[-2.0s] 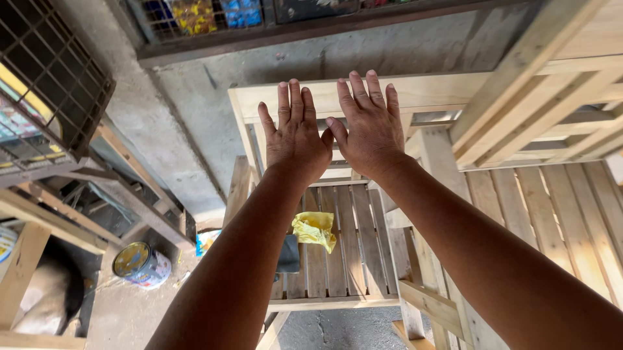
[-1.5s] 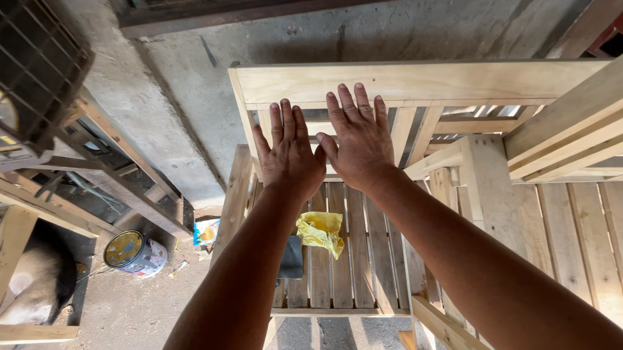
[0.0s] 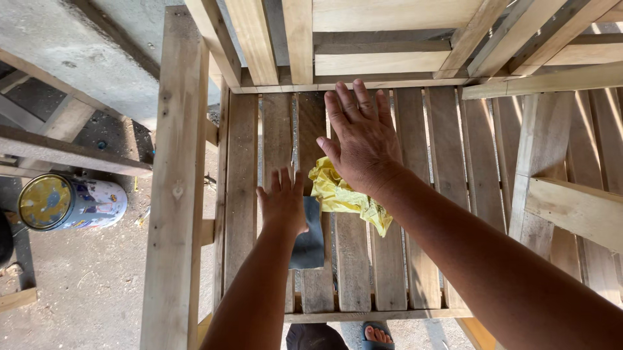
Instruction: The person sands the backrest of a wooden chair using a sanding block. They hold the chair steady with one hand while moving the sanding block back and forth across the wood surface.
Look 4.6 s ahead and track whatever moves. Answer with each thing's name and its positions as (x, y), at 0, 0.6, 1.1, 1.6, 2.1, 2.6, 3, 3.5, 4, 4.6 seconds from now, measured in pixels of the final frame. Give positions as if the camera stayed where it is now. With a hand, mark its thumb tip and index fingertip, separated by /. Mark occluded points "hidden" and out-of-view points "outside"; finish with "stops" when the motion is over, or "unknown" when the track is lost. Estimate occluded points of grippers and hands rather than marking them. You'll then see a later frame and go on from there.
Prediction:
dark gray sandpaper sheet: (308, 238) (305, 235) (335, 64) hidden hidden hidden hidden hidden hidden hidden
left hand: (304, 231)/(298, 170) (285, 212)/(287, 198) (310, 84)/(305, 69) unknown
right hand: (317, 140)/(330, 91) (325, 135)/(340, 84) (345, 35)/outside unknown

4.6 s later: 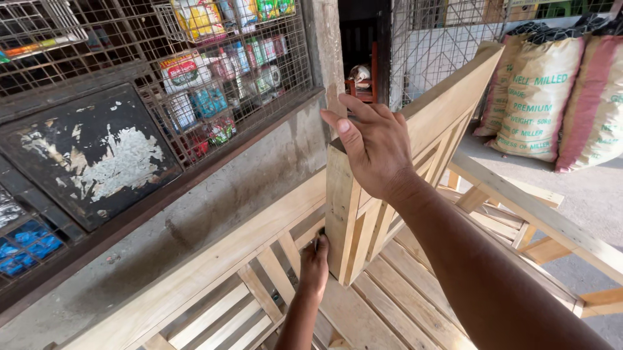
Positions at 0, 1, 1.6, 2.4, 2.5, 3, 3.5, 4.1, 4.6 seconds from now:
dark gray sandpaper sheet: (318, 240) (333, 213) (345, 149) (328, 139) (326, 139) (334, 154) (328, 142) (331, 152) (333, 192)
left hand: (323, 230)/(331, 226) (352, 227)/(336, 200) (376, 182)/(360, 133) (365, 158)/(366, 145) (365, 163)/(365, 147) (371, 171)/(365, 138) (368, 164)/(367, 143) (370, 170)/(360, 137) (353, 214)/(339, 187)
right hand: (342, 122)/(328, 112) (348, 115)/(328, 99) (378, 91)/(355, 75) (375, 97)/(375, 72) (377, 99)/(377, 76) (374, 102)/(372, 70) (377, 104)/(372, 75) (372, 100)/(369, 72) (372, 99)/(364, 80)

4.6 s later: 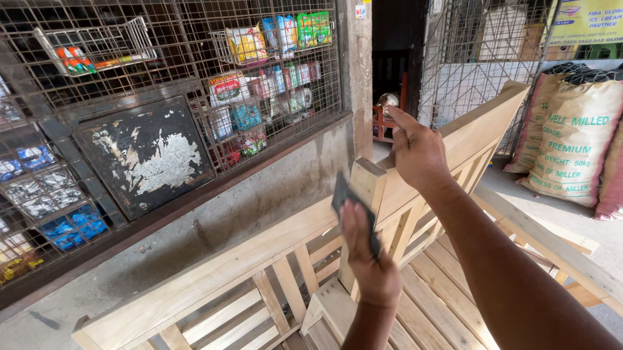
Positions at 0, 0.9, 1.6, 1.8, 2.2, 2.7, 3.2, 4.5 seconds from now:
dark gray sandpaper sheet: (352, 209) (337, 220) (337, 243) (339, 235) (344, 213) (341, 202) (363, 180) (349, 228)
left hand: (369, 232)/(359, 205) (340, 219)/(347, 225) (341, 233)/(348, 244) (336, 225)/(344, 235) (343, 214)/(356, 216) (339, 203)/(353, 214) (370, 199)/(357, 170) (371, 244)/(354, 219)
right hand: (397, 128)/(391, 111) (397, 130)/(389, 113) (398, 129)/(389, 115) (398, 129)/(388, 117) (398, 130)/(386, 121) (398, 132)/(384, 123) stops

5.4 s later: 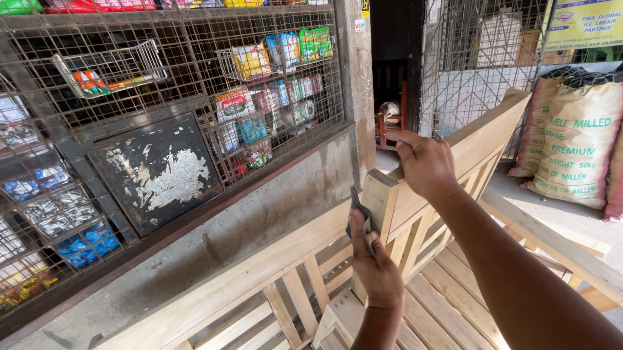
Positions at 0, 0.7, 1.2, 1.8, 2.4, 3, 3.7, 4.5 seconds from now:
dark gray sandpaper sheet: (360, 219) (348, 252) (349, 247) (360, 200) (361, 180) (365, 182) (371, 194) (372, 192)
left hand: (369, 233)/(358, 215) (352, 240)/(360, 253) (353, 239)/(361, 246) (367, 214)/(363, 197) (391, 212)/(375, 176) (398, 201)/(395, 174) (407, 208)/(403, 186) (409, 215)/(402, 182)
right hand: (399, 141)/(389, 134) (401, 141)/(389, 136) (402, 141)/(390, 135) (402, 140)/(391, 134) (401, 138)/(389, 131) (405, 140)/(394, 135) (406, 139)/(397, 124) (406, 142)/(395, 126)

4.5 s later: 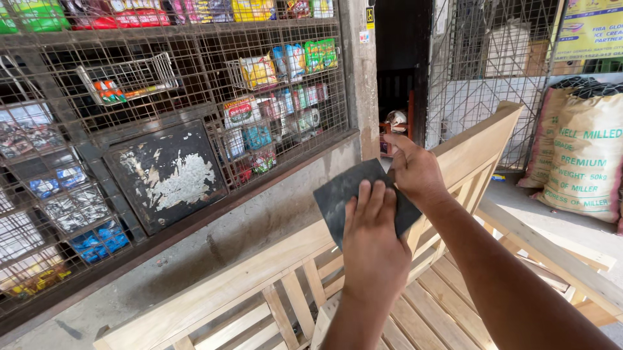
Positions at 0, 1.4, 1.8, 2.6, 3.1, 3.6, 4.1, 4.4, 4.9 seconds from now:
dark gray sandpaper sheet: (360, 197) (361, 240) (352, 268) (326, 304) (324, 312) (325, 313) (328, 307) (326, 316) (329, 311)
left hand: (394, 220)/(388, 189) (386, 255)/(361, 232) (374, 268)/(353, 252) (337, 311)/(342, 295) (339, 321)/(340, 296) (337, 317)/(341, 291) (343, 311)/(343, 289) (338, 328)/(342, 299) (347, 328)/(345, 298)
right hand: (397, 151)/(387, 136) (393, 147)/(385, 141) (395, 149)/(387, 144) (400, 150)/(392, 144) (402, 148)/(393, 147) (366, 178)/(365, 177) (366, 180)/(368, 179) stops

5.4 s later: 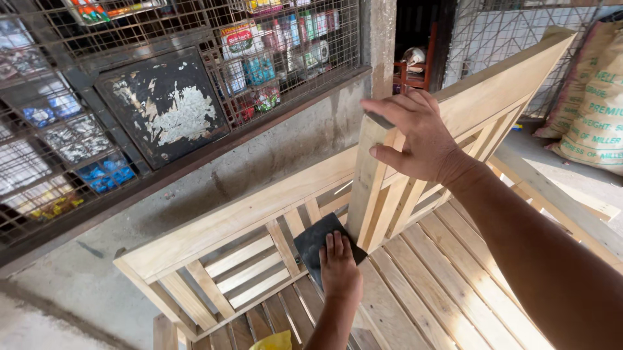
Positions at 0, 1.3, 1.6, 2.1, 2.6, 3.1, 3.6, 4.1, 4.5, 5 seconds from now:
dark gray sandpaper sheet: (326, 247) (363, 299) (339, 266) (356, 202) (342, 205) (347, 219) (334, 231) (336, 233) (325, 198) (357, 165)
left hand: (352, 266)/(341, 235) (388, 303)/(373, 270) (356, 261)/(332, 240) (375, 201)/(348, 177) (373, 198)/(337, 187) (348, 212)/(323, 200) (334, 213)/(334, 208) (334, 214)/(338, 214) (331, 190)/(324, 180) (391, 168)/(352, 156)
right hand: (373, 151)/(362, 101) (364, 154)/(360, 105) (383, 126)/(375, 96) (374, 125)/(367, 96) (374, 129)/(366, 96) (368, 130)/(359, 103) (377, 132)/(368, 103) (376, 130)/(369, 102) (365, 135)/(355, 110) (372, 134)/(358, 104)

